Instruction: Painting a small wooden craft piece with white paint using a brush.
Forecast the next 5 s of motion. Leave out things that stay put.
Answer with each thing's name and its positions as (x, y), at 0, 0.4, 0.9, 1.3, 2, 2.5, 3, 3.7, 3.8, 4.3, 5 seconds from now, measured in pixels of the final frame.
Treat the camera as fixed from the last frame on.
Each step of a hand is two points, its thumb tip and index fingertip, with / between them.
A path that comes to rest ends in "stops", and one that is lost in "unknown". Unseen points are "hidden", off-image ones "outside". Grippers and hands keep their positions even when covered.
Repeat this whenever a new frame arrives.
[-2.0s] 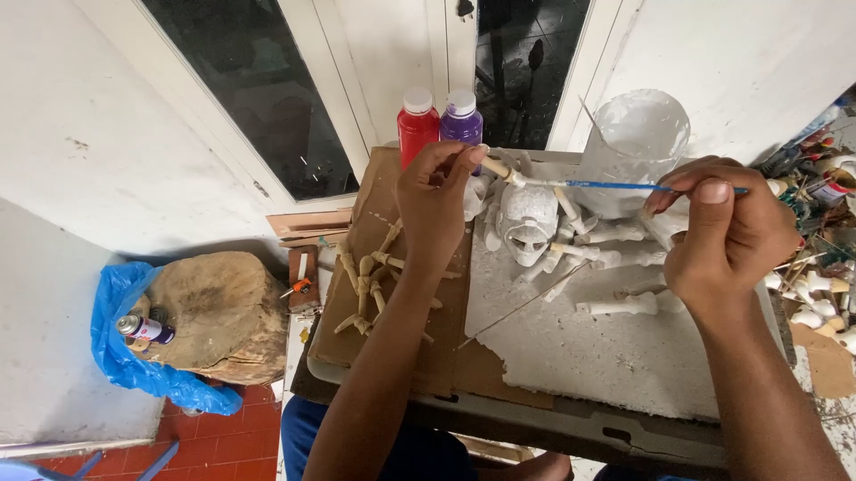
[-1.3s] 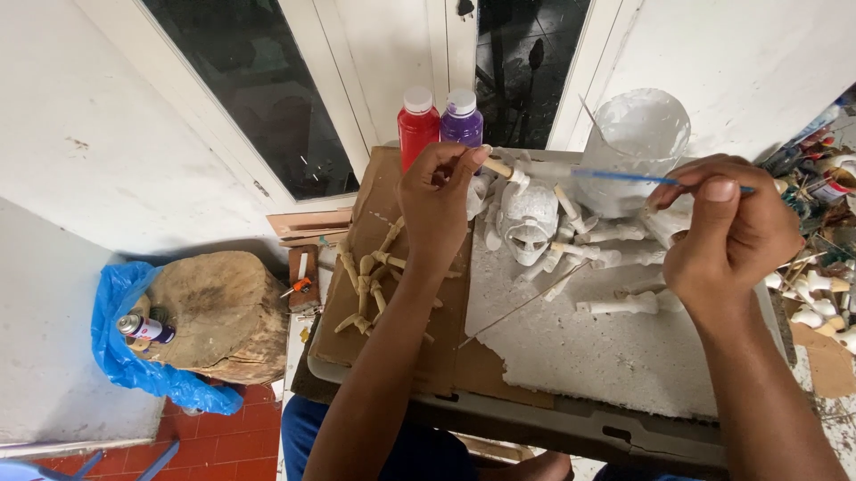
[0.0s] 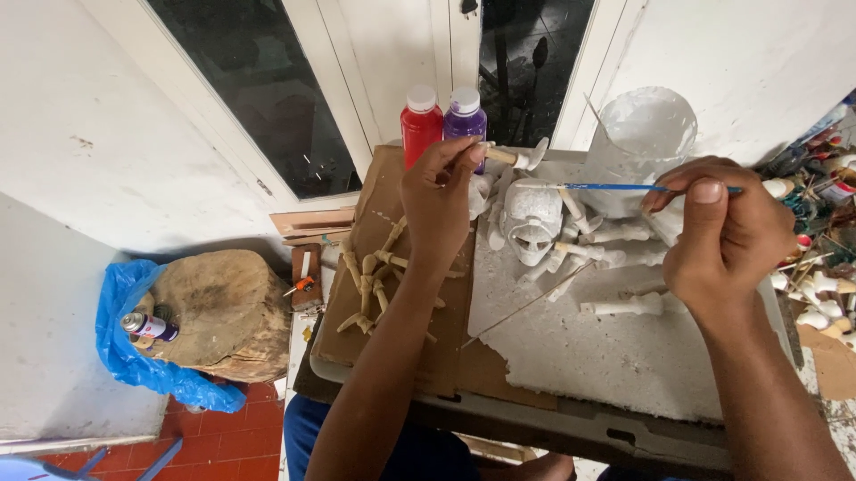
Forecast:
blue paintbrush: (629, 187) (635, 182) (643, 171) (634, 168) (634, 186) (636, 186) (637, 180) (662, 189) (656, 194) (639, 203) (653, 187)
small wooden puppet limb: (510, 158) (505, 162) (511, 155) (511, 159) (514, 162) (510, 163) (511, 163) (506, 173) (505, 173) (502, 173) (514, 175)
left hand: (480, 150)/(477, 137) (477, 150)/(476, 142) (478, 148)/(478, 137) (478, 148)/(481, 134) (480, 149)/(484, 135) (480, 147)/(478, 136) (481, 149)/(480, 137) (488, 148)/(480, 162) (485, 145)/(477, 162) (485, 146)/(470, 165) (498, 160)/(492, 153)
right hand: (704, 178)/(673, 185) (716, 175)/(685, 183) (716, 181)/(687, 179) (708, 177)/(675, 177) (712, 180)/(677, 189) (711, 183)/(680, 189) (707, 181)/(678, 188) (766, 204)/(724, 195) (754, 201)/(716, 198) (712, 204)/(679, 208) (740, 191)/(701, 192)

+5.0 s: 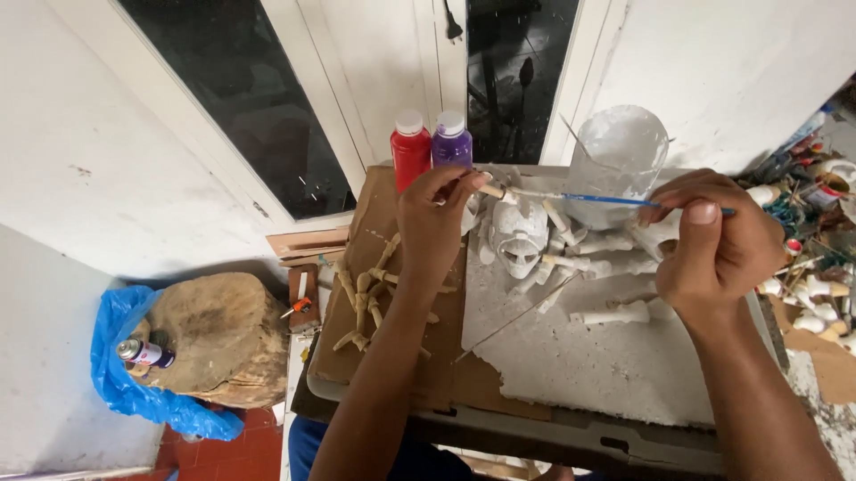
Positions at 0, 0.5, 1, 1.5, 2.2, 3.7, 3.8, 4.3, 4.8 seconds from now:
blue paintbrush: (623, 200) (638, 197) (636, 195) (630, 200) (611, 198) (608, 204) (607, 195) (602, 200) (601, 210)
small wooden puppet limb: (498, 192) (503, 176) (502, 178) (496, 183) stops
left hand: (482, 179)/(477, 173) (479, 179)/(474, 165) (478, 173)/(477, 161) (475, 170)/(474, 155) (466, 168)/(467, 151) (477, 173)/(474, 156) (475, 172)/(475, 153) (473, 171)/(472, 155) (478, 175)/(475, 166)
right hand: (699, 203)/(667, 204) (726, 204)/(689, 203) (725, 198)/(692, 205) (715, 204)/(680, 205) (679, 199)/(650, 201) (678, 197)/(650, 204) (676, 194)/(649, 203) (665, 199)/(641, 204) (663, 209)/(638, 213)

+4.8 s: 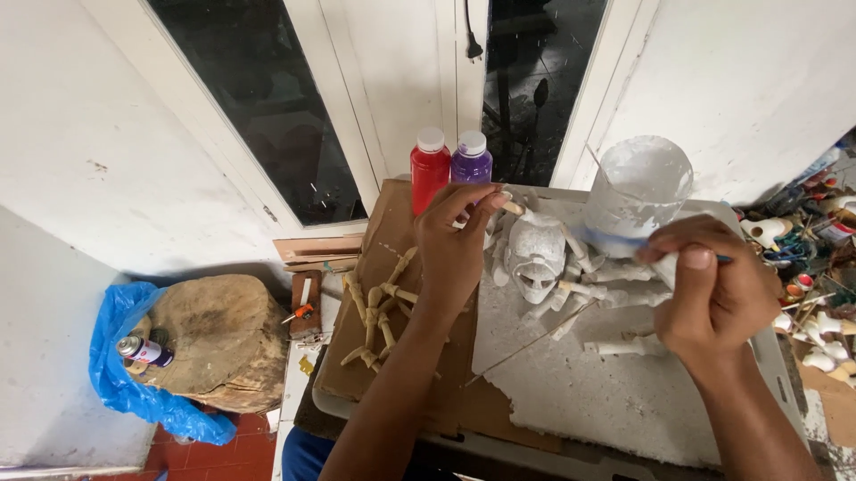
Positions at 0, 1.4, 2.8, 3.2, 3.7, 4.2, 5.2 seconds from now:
blue paintbrush: (629, 242) (693, 190) (666, 227) (651, 229) (637, 238) (646, 230) (665, 223)
small wooden puppet limb: (514, 208) (510, 203) (538, 209) (535, 210) (531, 206) (535, 214) (536, 191)
left hand: (502, 199)/(499, 189) (490, 194)/(487, 188) (516, 209)/(517, 194) (518, 208)/(516, 194) (518, 205)/(515, 195) (513, 204)/(516, 195) (512, 202)/(513, 185)
right hand: (695, 246)/(667, 247) (761, 179)/(733, 182) (764, 232)/(724, 234) (730, 232)/(702, 236) (709, 239)/(686, 240) (715, 235)/(690, 237) (734, 240)/(717, 230)

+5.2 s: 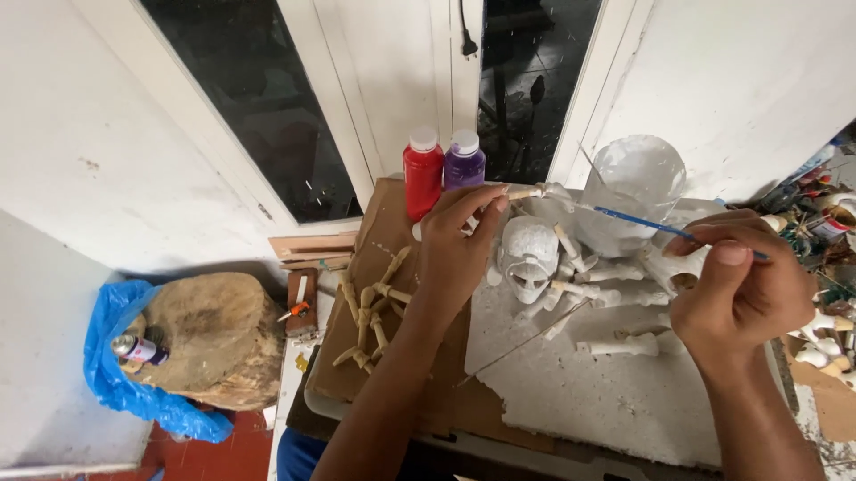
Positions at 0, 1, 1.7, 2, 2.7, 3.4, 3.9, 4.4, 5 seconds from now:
blue paintbrush: (655, 226) (638, 232) (641, 233) (635, 237) (624, 235) (630, 229) (624, 237) (626, 227) (637, 237)
small wooden puppet limb: (527, 192) (519, 201) (522, 202) (525, 210) (524, 203) (521, 195) (521, 200) (526, 206) (529, 208)
left hand: (503, 204)/(505, 186) (487, 201)/(496, 185) (488, 204)/(501, 189) (495, 206)/(504, 190) (499, 208)/(503, 194) (490, 202)/(497, 188) (493, 204)/(504, 192) (502, 209)/(511, 198) (505, 213)/(516, 204)
right hand: (724, 244)/(707, 233) (702, 248)/(677, 243) (710, 249)/(687, 241) (697, 249)/(680, 244) (683, 244)/(666, 241) (685, 242)/(664, 236) (681, 245)/(660, 246) (680, 245)/(660, 251) (696, 247)/(684, 243)

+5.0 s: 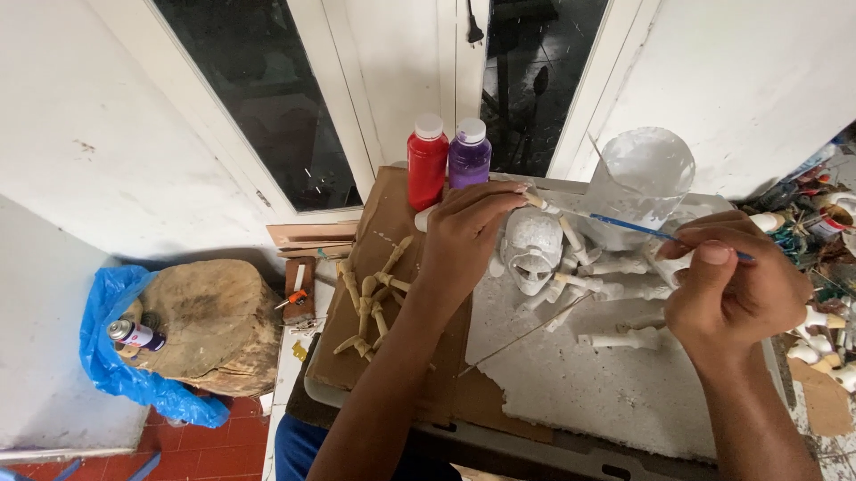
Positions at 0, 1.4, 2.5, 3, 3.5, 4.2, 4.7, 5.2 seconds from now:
blue paintbrush: (647, 231) (636, 232) (635, 216) (727, 179) (691, 184) (739, 200) (678, 207) (664, 212)
small wooden puppet limb: (536, 200) (527, 194) (523, 194) (521, 195) (519, 193) (525, 198) stops
left hand: (512, 205)/(523, 197) (499, 204)/(507, 183) (492, 201)/(501, 184) (496, 199)/(498, 188) (496, 198)/(498, 187) (508, 199)/(502, 185) (507, 202)/(506, 192) (510, 204)/(509, 191)
right hand: (709, 243)/(695, 238) (703, 239)/(679, 247) (700, 226)/(671, 230) (845, 208)/(777, 213) (757, 179)/(720, 194) (820, 195)/(786, 202) (786, 219)/(739, 222) (756, 223)/(723, 223)

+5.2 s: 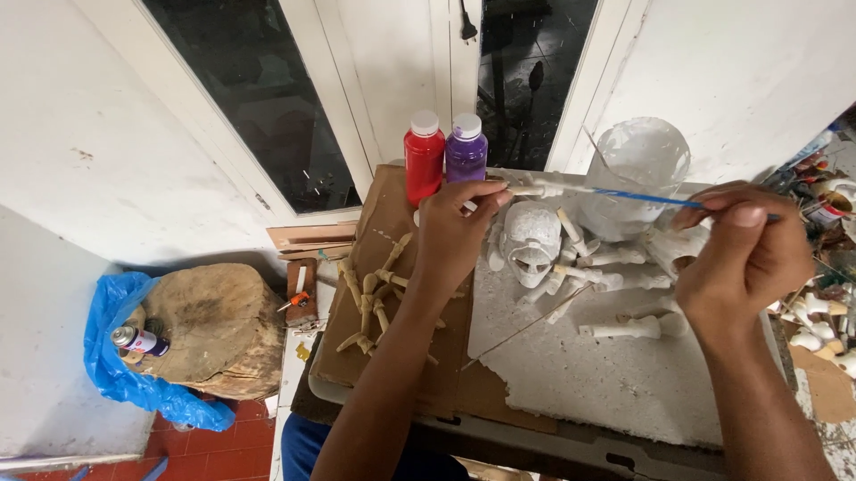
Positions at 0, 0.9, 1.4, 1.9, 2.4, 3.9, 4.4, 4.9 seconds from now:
blue paintbrush: (658, 199) (650, 207) (632, 207) (630, 213) (651, 210) (633, 214) (625, 212) (600, 213)
small wooden puppet limb: (527, 191) (539, 187) (542, 187) (546, 186) (550, 192) (535, 199) (532, 195) (521, 186)
left hand: (507, 196)/(505, 183) (511, 204)/(514, 196) (512, 207)/(518, 197) (516, 207)/(519, 201) (520, 215)/(526, 207) (506, 200)/(510, 188) (510, 198)/(502, 191) (503, 190)/(493, 196)
right hand: (748, 206)/(717, 207) (728, 219)/(699, 219) (704, 217)/(675, 227) (697, 220)/(677, 228) (728, 217)/(704, 220) (706, 224)/(677, 223) (689, 214)/(664, 228) (645, 222)/(626, 226)

